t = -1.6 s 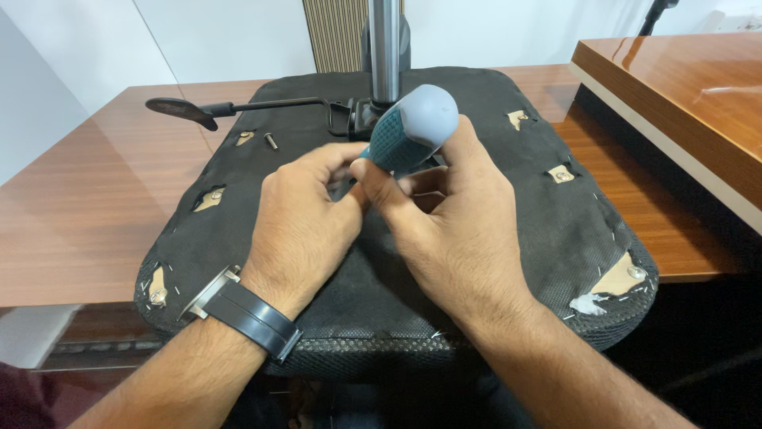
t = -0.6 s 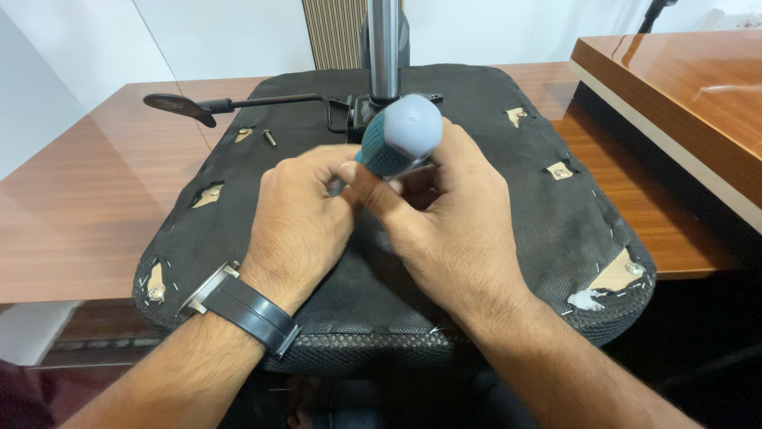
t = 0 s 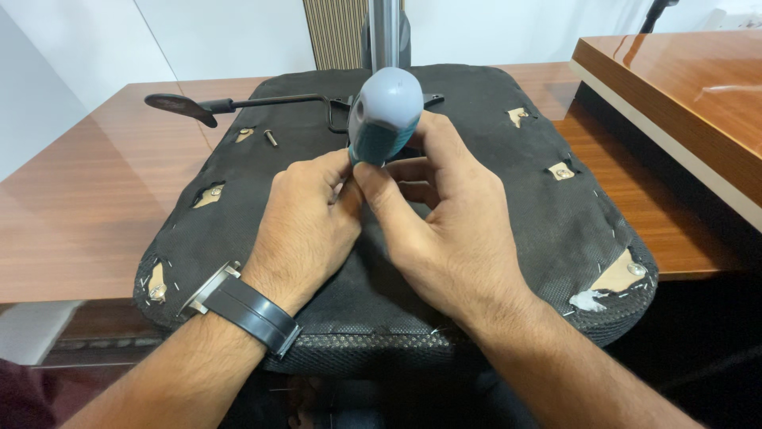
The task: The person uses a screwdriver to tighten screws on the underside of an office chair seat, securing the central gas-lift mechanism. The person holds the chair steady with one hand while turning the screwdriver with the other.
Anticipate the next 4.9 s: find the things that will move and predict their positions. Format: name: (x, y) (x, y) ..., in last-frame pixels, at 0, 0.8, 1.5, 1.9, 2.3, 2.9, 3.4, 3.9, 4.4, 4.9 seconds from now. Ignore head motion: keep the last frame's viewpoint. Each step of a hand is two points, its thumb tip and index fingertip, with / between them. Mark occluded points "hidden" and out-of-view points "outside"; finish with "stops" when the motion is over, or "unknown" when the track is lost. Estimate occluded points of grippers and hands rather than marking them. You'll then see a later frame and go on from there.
teal and grey screwdriver: (379, 126) (389, 145) (382, 124) (362, 78) (376, 89) (343, 88) (385, 85) (322, 63) (303, 69) (358, 71)
left hand: (371, 176)/(378, 174) (373, 184)/(373, 164) (366, 172)/(366, 165) (360, 150)/(368, 145) (360, 162)/(371, 162) (353, 155)/(364, 153) (367, 151)/(368, 146) (342, 132)/(349, 134) (347, 135)/(347, 146) (370, 146)/(356, 151)
right hand: (360, 171)/(384, 136) (355, 180)/(378, 151) (367, 171)/(378, 127) (346, 129)/(369, 107) (351, 149)/(381, 100) (358, 150)/(367, 97) (360, 140)/(373, 110) (330, 113)/(351, 81) (318, 124)/(344, 82) (333, 118)/(374, 89)

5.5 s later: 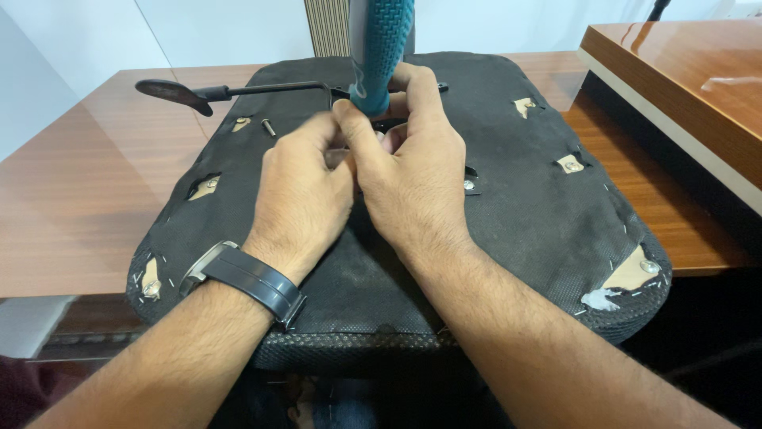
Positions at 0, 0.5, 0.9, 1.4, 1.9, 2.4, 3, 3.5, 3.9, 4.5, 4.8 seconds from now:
teal and grey screwdriver: (376, 60) (367, 56) (367, 57) (356, 62) (368, 60) (359, 59) (353, 57) (359, 57) (355, 59) (373, 60) (385, 62)
right hand: (345, 108)/(375, 79) (364, 116)/(363, 109) (357, 118)/(362, 117) (351, 120)/(361, 124) (358, 117)/(369, 118) (354, 120)/(362, 127) (352, 122)/(365, 126) (359, 118)/(364, 123) (362, 117)/(358, 113) (356, 116)/(358, 124) (357, 117)/(362, 123)

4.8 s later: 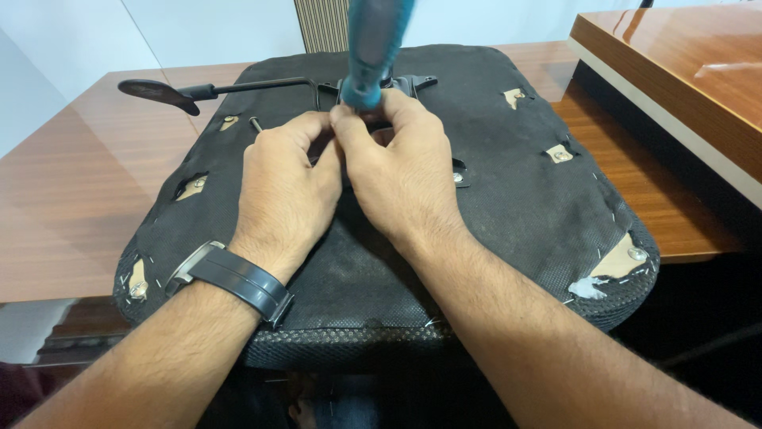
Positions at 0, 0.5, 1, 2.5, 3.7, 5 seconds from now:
teal and grey screwdriver: (370, 56) (361, 58) (372, 58) (360, 59) (356, 59) (343, 60)

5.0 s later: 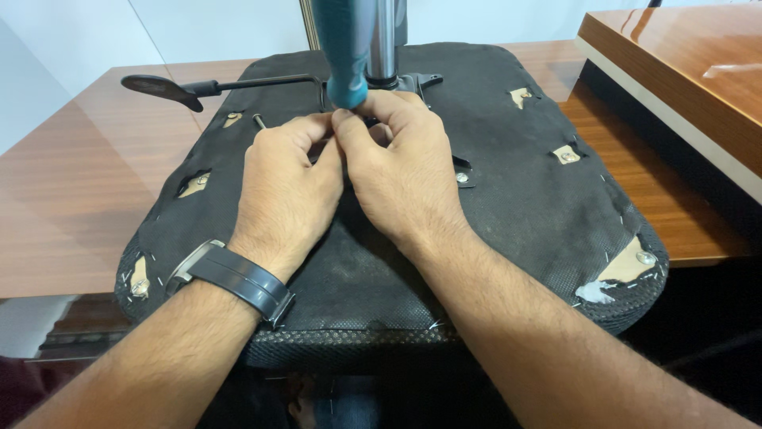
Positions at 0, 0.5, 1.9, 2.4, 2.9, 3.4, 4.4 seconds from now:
teal and grey screwdriver: (346, 56) (353, 52) (342, 59) (354, 54) (340, 55) (373, 60) (376, 60)
right hand: (339, 113)/(341, 115) (345, 110)/(347, 111) (336, 116)/(338, 116) (349, 109)/(353, 113) (347, 111)/(348, 112) (340, 114)/(351, 116) (344, 110)/(366, 123)

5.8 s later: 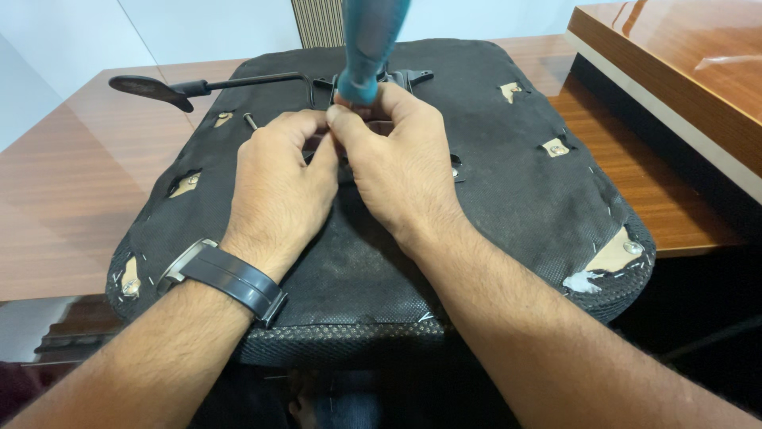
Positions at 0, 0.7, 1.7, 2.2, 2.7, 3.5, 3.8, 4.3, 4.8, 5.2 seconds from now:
teal and grey screwdriver: (367, 54) (351, 52) (354, 56) (341, 54) (336, 57) (362, 58) (351, 58) (375, 61) (344, 55) (347, 58)
left hand: (339, 132)/(338, 126) (332, 132)/(332, 127) (335, 133)/(328, 125) (334, 135)/(323, 119) (330, 133)/(328, 120) (341, 137)/(327, 128) (333, 133)/(334, 123) stops
right hand: (336, 110)/(339, 111) (332, 110)/(330, 114) (331, 105)/(342, 118) (330, 106)/(341, 114) (332, 107)/(336, 115) (334, 104)/(348, 118) (331, 110)/(337, 111) (339, 108)/(355, 113) (336, 110)/(337, 115) (327, 112)/(330, 116)

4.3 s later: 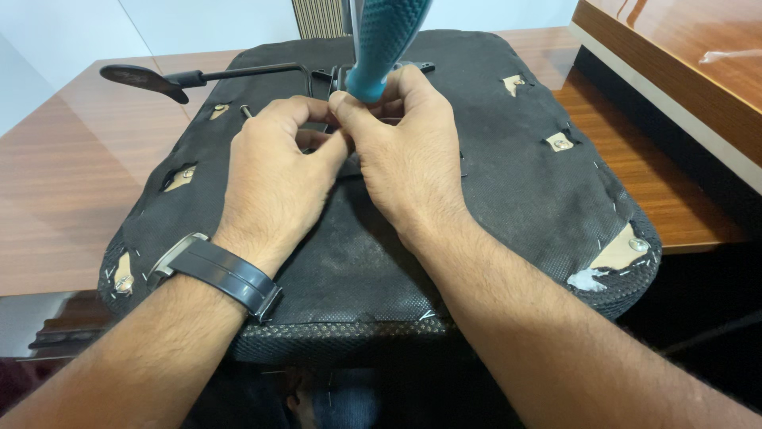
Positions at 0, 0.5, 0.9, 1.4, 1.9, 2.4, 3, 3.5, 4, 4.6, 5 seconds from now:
teal and grey screwdriver: (377, 51) (346, 45) (349, 47) (357, 48) (352, 48) (349, 49) (347, 48) (357, 50) (356, 49) (366, 49) (358, 49)
left hand: (346, 128)/(332, 120) (334, 123)/(334, 114) (334, 129)/(332, 114) (336, 127)/(334, 115) (333, 124)/(332, 115) (331, 123)/(329, 114) (333, 123)/(333, 116) (335, 122)/(333, 114) stops
right hand: (340, 100)/(356, 105) (338, 101)/(339, 107) (328, 103)/(330, 107) (333, 99)/(333, 104) (332, 99)/(331, 103) (330, 98)/(328, 108) (333, 98)/(331, 102) (333, 99)/(331, 103) (330, 99)/(342, 101) (335, 99)/(340, 106) (334, 96)/(348, 104)

